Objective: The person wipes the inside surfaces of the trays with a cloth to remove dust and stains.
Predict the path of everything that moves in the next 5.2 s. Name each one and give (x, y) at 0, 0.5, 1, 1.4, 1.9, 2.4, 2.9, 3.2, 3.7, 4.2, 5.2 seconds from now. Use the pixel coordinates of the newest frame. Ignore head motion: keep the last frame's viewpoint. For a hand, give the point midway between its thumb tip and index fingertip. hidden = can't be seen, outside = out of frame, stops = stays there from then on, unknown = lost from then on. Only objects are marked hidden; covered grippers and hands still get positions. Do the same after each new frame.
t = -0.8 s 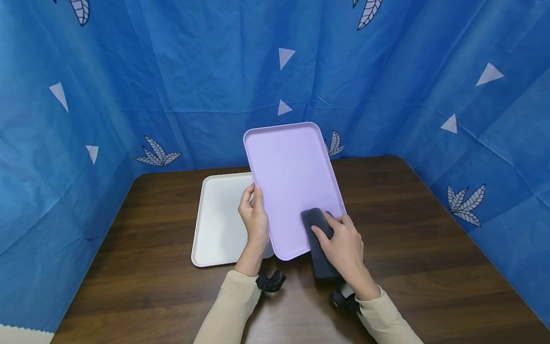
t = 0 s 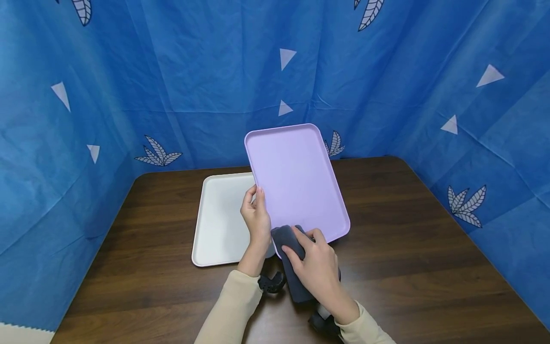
purple tray: (296, 187) (296, 186) (296, 186) (297, 187) (296, 192) (308, 203) (319, 206) stops
dark gray cloth: (295, 261) (295, 266) (324, 250) (341, 242) (363, 232) (382, 229) (379, 231) (377, 233) (374, 235) stops
left hand: (260, 186) (258, 186) (258, 186) (259, 186) (257, 189) (272, 194) (285, 195) (285, 194) (268, 188) (192, 195) (196, 219)
right hand: (287, 239) (287, 244) (320, 230) (338, 221) (367, 212) (389, 210) (385, 211) (383, 214) (378, 216) (377, 217) (374, 218)

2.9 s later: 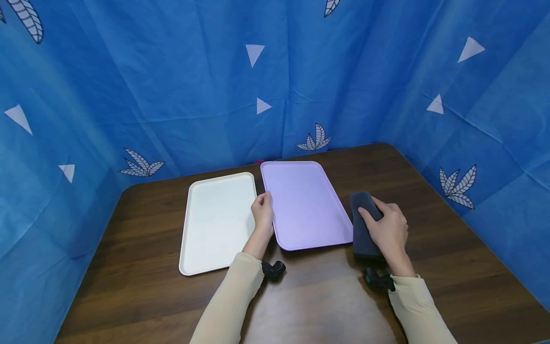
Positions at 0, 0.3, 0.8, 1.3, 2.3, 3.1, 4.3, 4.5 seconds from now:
white tray: (221, 221) (221, 221) (221, 221) (221, 221) (223, 221) (225, 218) (221, 212) (221, 208)
dark gray cloth: (365, 225) (363, 227) (360, 229) (358, 229) (357, 232) (355, 233) stops
left hand: (268, 194) (269, 194) (249, 189) (170, 204) (180, 227) (181, 218) (177, 201) (173, 197)
right hand: (370, 203) (368, 206) (363, 208) (362, 209) (359, 212) (356, 213) stops

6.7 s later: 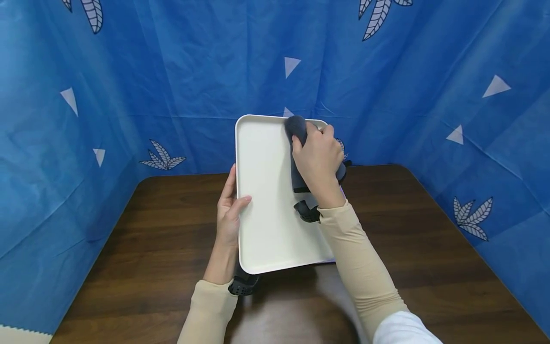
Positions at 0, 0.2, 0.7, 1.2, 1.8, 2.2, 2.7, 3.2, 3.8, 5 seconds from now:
dark gray cloth: (302, 155) (291, 154) (269, 156) (268, 161) (297, 159) (309, 160) (298, 167) (274, 173) (268, 178) (310, 178)
right hand: (300, 130) (287, 129) (259, 134) (257, 137) (294, 135) (307, 137) (295, 143) (268, 148) (255, 155) (305, 153)

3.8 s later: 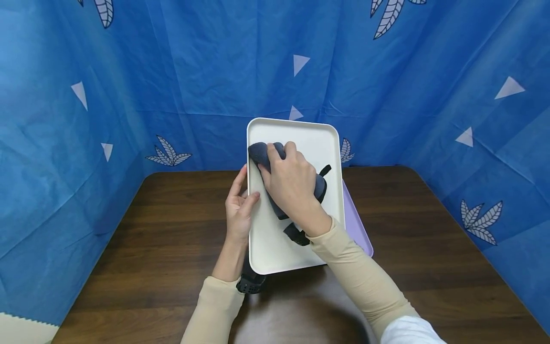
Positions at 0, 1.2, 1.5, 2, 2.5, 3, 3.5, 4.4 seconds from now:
white tray: (296, 194) (288, 190) (291, 190) (292, 191) (291, 192) (291, 192) (287, 191) (285, 189)
dark gray cloth: (275, 177) (317, 177) (319, 179) (304, 182) (280, 186) (270, 190) (285, 194) (316, 189)
right hand: (263, 153) (313, 152) (317, 154) (302, 158) (274, 161) (259, 167) (275, 170) (312, 165)

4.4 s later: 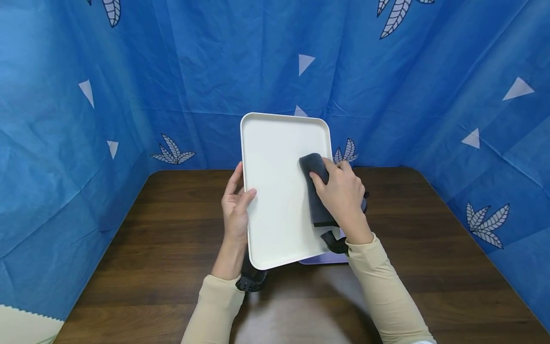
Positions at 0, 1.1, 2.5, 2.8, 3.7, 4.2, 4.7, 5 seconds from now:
dark gray cloth: (320, 189) (279, 197) (310, 199) (319, 198) (296, 204) (275, 204) (277, 205) (286, 209)
right hand: (317, 165) (270, 173) (303, 175) (315, 174) (289, 178) (263, 183) (264, 186) (275, 187)

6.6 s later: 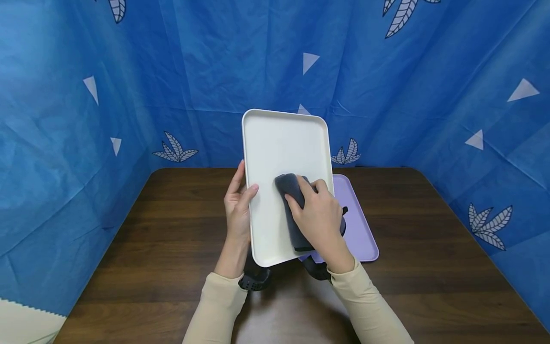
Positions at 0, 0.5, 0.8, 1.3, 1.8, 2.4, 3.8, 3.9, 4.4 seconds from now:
dark gray cloth: (297, 211) (280, 218) (280, 219) (290, 218) (315, 216) (321, 216) (277, 228) (277, 228) (297, 226)
right hand: (290, 187) (267, 197) (265, 200) (279, 198) (309, 192) (319, 192) (263, 209) (263, 209) (286, 205)

